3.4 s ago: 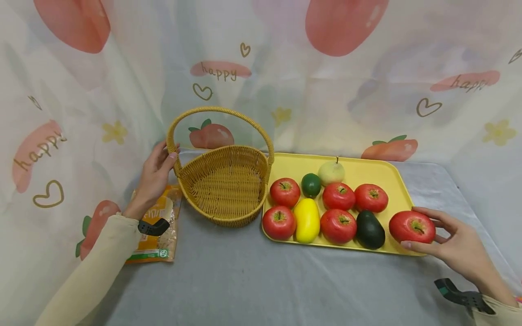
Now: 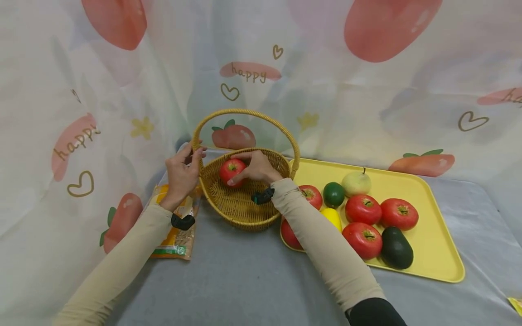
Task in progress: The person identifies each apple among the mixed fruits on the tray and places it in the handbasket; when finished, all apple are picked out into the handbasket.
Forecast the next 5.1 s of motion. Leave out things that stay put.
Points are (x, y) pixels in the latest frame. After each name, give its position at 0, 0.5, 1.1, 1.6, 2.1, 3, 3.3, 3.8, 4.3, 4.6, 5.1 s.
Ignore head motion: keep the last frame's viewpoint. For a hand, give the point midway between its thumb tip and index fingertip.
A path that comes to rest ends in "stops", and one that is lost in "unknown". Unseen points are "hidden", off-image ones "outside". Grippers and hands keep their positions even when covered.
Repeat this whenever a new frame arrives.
red apple: (399, 215) (399, 215) (399, 215) (399, 215) (399, 215) (399, 215) (399, 215) (401, 214) (415, 199) (413, 192) (388, 181)
right hand: (239, 170) (242, 171) (243, 171) (248, 171) (294, 177) (413, 201) (410, 209) (406, 208) (421, 192) (421, 183) (397, 172)

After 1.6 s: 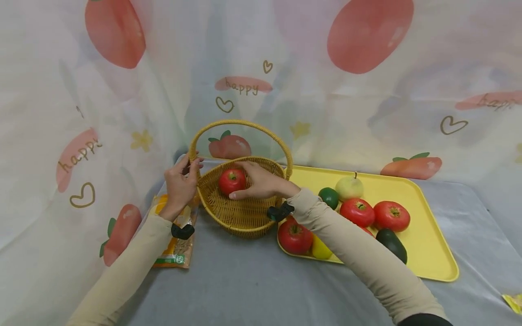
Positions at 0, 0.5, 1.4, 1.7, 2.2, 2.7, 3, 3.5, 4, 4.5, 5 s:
red apple: (391, 216) (391, 216) (391, 216) (391, 216) (391, 215) (403, 199) (400, 192) (373, 182) (328, 182) (288, 184) (264, 184)
right hand: (244, 178) (286, 182) (402, 202) (400, 210) (397, 209) (410, 193) (409, 184) (384, 173) (338, 174) (297, 176) (273, 175)

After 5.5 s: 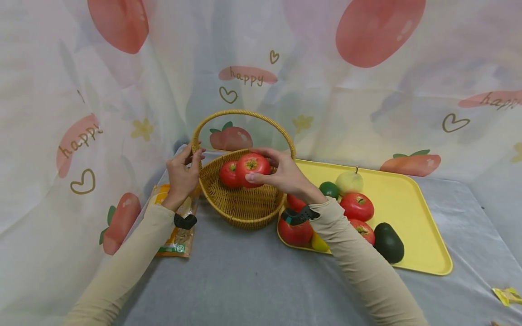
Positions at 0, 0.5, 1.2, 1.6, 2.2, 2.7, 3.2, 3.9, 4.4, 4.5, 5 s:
right hand: (259, 163) (253, 162) (261, 160) (262, 161) (263, 163) (263, 161) (277, 173) (365, 169) (374, 190) (373, 192) (364, 202)

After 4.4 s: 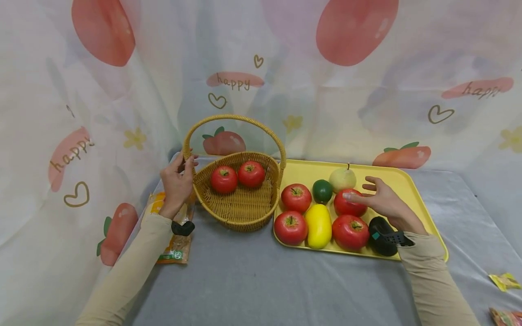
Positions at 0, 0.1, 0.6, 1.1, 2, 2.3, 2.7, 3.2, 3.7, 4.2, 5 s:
red apple: (350, 203) (350, 203) (350, 202) (353, 203) (337, 182) (310, 186) (282, 192) (250, 194) (230, 195) (224, 199) (226, 203)
right hand: (365, 185) (364, 187) (356, 197) (360, 195) (345, 173) (319, 178) (290, 183) (258, 186) (237, 187) (231, 192) (232, 198)

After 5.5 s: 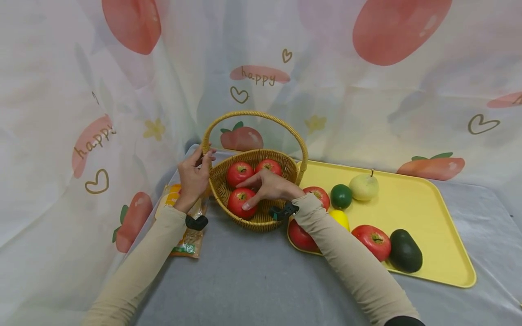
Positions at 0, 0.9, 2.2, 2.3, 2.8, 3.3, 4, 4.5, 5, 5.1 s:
red apple: (373, 242) (373, 242) (373, 242) (373, 242) (373, 242) (373, 242) (373, 242) (376, 245) (377, 230) (376, 228)
right hand: (250, 197) (254, 197) (253, 195) (257, 194) (309, 198) (355, 209) (369, 237) (370, 242) (371, 228) (371, 226)

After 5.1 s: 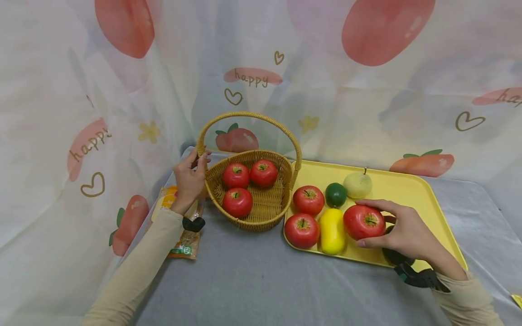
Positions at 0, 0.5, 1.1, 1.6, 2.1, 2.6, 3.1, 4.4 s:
red apple: (364, 222) (335, 210) (295, 197) (274, 198) (261, 199) (258, 195) (260, 193) (264, 199)
right hand: (363, 222) (339, 207) (299, 194) (278, 196) (264, 196) (262, 194) (267, 192) (267, 198)

